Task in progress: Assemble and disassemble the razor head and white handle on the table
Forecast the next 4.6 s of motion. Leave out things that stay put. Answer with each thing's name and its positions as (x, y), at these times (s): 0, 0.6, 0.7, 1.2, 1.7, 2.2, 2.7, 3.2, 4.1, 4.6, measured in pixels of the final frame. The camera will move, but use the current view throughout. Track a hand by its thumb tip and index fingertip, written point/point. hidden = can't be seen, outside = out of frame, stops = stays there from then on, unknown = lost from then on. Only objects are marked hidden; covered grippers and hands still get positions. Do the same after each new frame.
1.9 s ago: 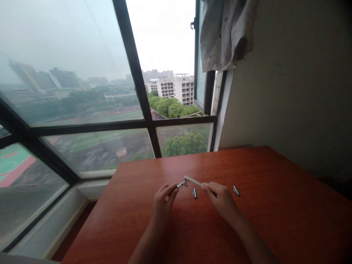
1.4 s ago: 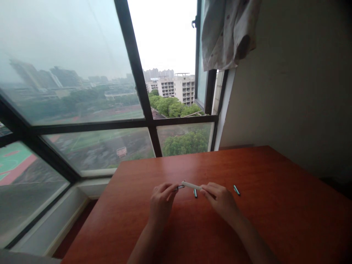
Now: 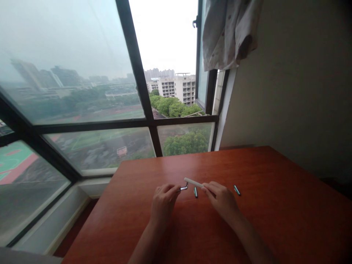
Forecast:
black and silver razor handle: (180, 189) (180, 189) (180, 189) (179, 188) (178, 188) (172, 185) (173, 184) (173, 185) (180, 186) (181, 187)
white toothbrush: (202, 187) (201, 190) (202, 189) (200, 190) (201, 187) (198, 192) (198, 193) (198, 192) (200, 188) (201, 187)
left hand: (178, 191)/(181, 188) (178, 191)/(181, 187) (178, 191)/(181, 188) (177, 190)/(180, 187) (179, 190)/(181, 186) (177, 188)/(178, 183) (176, 187)/(176, 182) (177, 188)/(177, 183) (180, 187)/(185, 188) (180, 188)/(185, 192)
right hand: (204, 189)/(201, 189) (203, 191)/(199, 193) (204, 189)/(200, 191) (202, 190)/(200, 194) (203, 187)/(201, 196) (200, 190)/(195, 199) (200, 190)/(194, 199) (200, 190)/(194, 199) (200, 190)/(197, 192) (203, 189)/(198, 188)

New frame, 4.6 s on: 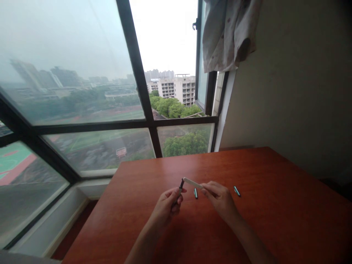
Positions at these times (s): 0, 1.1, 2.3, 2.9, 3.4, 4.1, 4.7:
left hand: (180, 189)/(185, 193) (179, 189)/(183, 192) (181, 190)/(184, 187) (177, 188)/(178, 184) stops
right hand: (203, 190)/(198, 189) (205, 189)/(201, 189) (202, 189)/(201, 200) (203, 190)/(200, 189) stops

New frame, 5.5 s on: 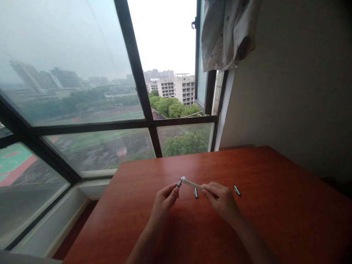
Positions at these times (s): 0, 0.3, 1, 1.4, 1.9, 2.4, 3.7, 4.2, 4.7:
right hand: (204, 190)/(200, 190) (204, 190)/(200, 191) (204, 188)/(201, 194) (205, 188)/(201, 192) (205, 188)/(201, 191) (204, 188)/(201, 191) (201, 189)/(196, 199) stops

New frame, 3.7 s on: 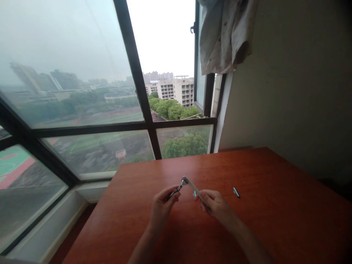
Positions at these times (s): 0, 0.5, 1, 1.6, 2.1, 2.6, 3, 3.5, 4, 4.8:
right hand: (201, 191)/(196, 202) (200, 192)/(196, 202) (200, 192)/(196, 203) (200, 192)/(197, 203) (200, 192)/(196, 202) (200, 191)/(197, 201) (200, 191)/(196, 201) (201, 191)/(202, 203) (202, 195)/(198, 195) (202, 194)/(199, 196)

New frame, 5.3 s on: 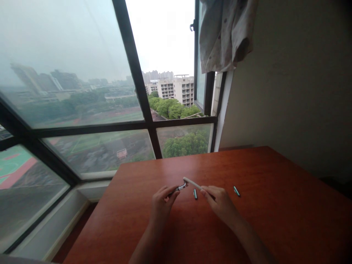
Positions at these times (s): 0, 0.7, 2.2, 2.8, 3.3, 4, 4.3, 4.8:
black and silver razor handle: (177, 189) (177, 190) (172, 188) (174, 187) (171, 183) (174, 184) (175, 185) (176, 187)
white toothbrush: (201, 188) (200, 188) (198, 197) (198, 197) (195, 190) (197, 188) stops
left hand: (178, 192)/(180, 188) (179, 192)/(181, 188) (176, 191)/(175, 185) (176, 191)/(176, 186) (173, 186)/(174, 186) (175, 188)/(177, 192) stops
right hand: (202, 191)/(199, 197) (202, 191)/(199, 197) (199, 193)/(192, 203) (199, 193)/(193, 203) (197, 195)/(193, 196) (200, 192)/(195, 192) (201, 192)/(195, 192) (202, 192)/(196, 196)

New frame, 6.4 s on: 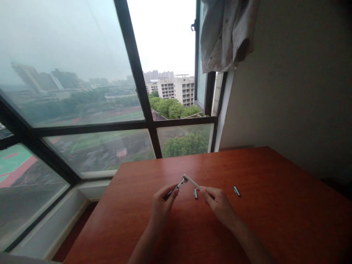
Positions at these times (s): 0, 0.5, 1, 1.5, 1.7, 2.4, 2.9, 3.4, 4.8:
right hand: (201, 190)/(202, 202) (201, 190)/(201, 202) (201, 190)/(198, 200) (201, 190)/(195, 198) (200, 191)/(194, 200) (200, 193)/(194, 204) (201, 191)/(195, 201) stops

